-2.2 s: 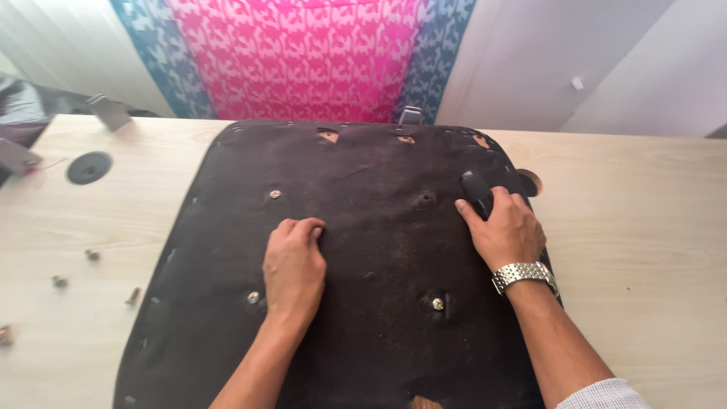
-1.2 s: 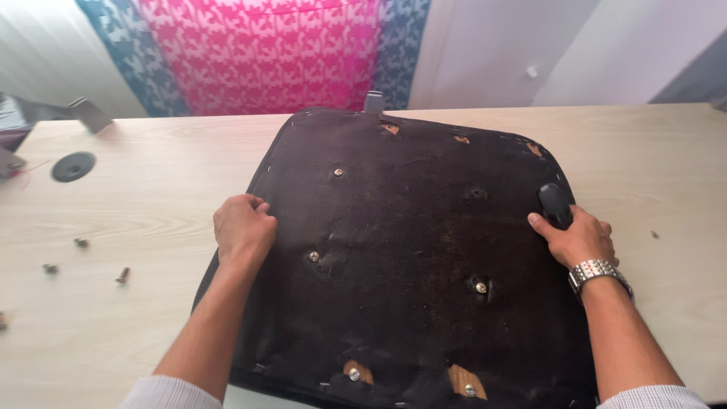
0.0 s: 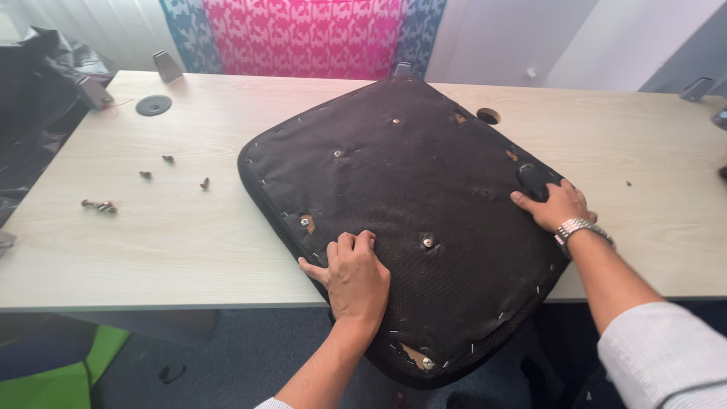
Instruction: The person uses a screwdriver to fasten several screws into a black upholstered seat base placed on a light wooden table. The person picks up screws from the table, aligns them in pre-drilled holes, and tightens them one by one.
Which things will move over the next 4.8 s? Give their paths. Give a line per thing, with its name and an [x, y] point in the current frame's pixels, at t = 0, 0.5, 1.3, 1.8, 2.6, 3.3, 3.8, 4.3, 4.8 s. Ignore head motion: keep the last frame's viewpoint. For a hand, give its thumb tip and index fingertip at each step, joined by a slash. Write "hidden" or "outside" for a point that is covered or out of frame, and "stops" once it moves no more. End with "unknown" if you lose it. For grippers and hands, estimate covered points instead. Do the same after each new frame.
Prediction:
black upholstered seat base: [407, 199] [412, 202] [404, 210] [406, 201] [419, 162] [426, 157] stops
black-handled screwdriver: [540, 191] [555, 216] [486, 328] [386, 312] [353, 233] [349, 225] [347, 226] [320, 204] [321, 197]
left hand: [367, 249]/[370, 241] [336, 234]/[341, 223] [294, 239]/[306, 231] [321, 275]/[328, 270] [299, 174]/[306, 173] [292, 224]/[287, 220] [297, 221]/[290, 219] [297, 216]/[292, 213] [295, 220]/[300, 213]
right hand: [512, 198]/[545, 190] [528, 220]/[562, 214] [454, 339]/[499, 370] [362, 311]/[390, 333] [326, 229]/[334, 244] [323, 221]/[331, 234] [322, 224]/[329, 237] [307, 213]/[311, 208] [303, 212]/[309, 215]

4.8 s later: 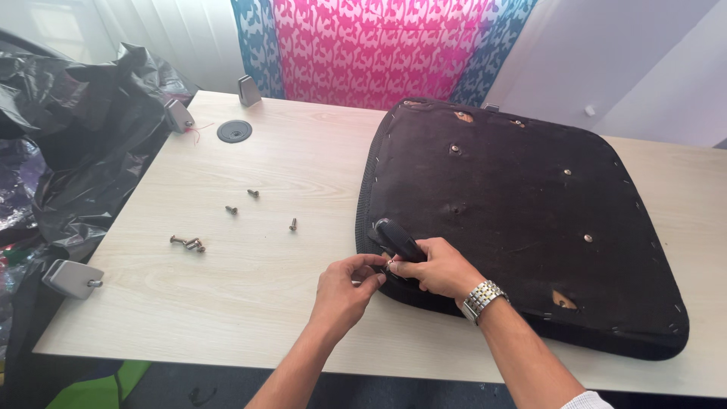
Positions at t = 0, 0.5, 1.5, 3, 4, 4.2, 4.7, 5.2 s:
black-handled screwdriver: [411, 251] [416, 238] [421, 204] [430, 204] [415, 205] [415, 206] [407, 206] [407, 204]
left hand: [383, 276]/[385, 266] [390, 273]/[390, 268] [391, 270]/[386, 263] [391, 269]/[386, 266] [393, 277]/[386, 266] [395, 278]/[388, 268] stops
right hand: [392, 267]/[395, 269] [399, 252]/[400, 254] [405, 205]/[415, 191] [404, 204]/[441, 154] [402, 198]/[417, 134] [397, 203]/[415, 142] [386, 199]/[402, 144] [396, 195]/[402, 140]

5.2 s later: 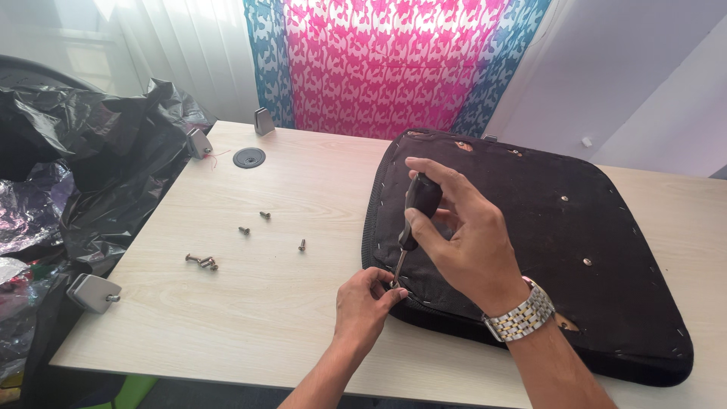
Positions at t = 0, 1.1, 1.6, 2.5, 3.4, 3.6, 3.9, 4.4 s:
black-handled screwdriver: [415, 223] [432, 224] [430, 224] stops
right hand: [404, 215]/[410, 164] [430, 218]/[441, 162] [424, 215]/[437, 170] [415, 217]/[425, 170] [425, 206]/[428, 162] [420, 207]/[428, 168] [412, 207]/[422, 164] [418, 201]/[419, 170]

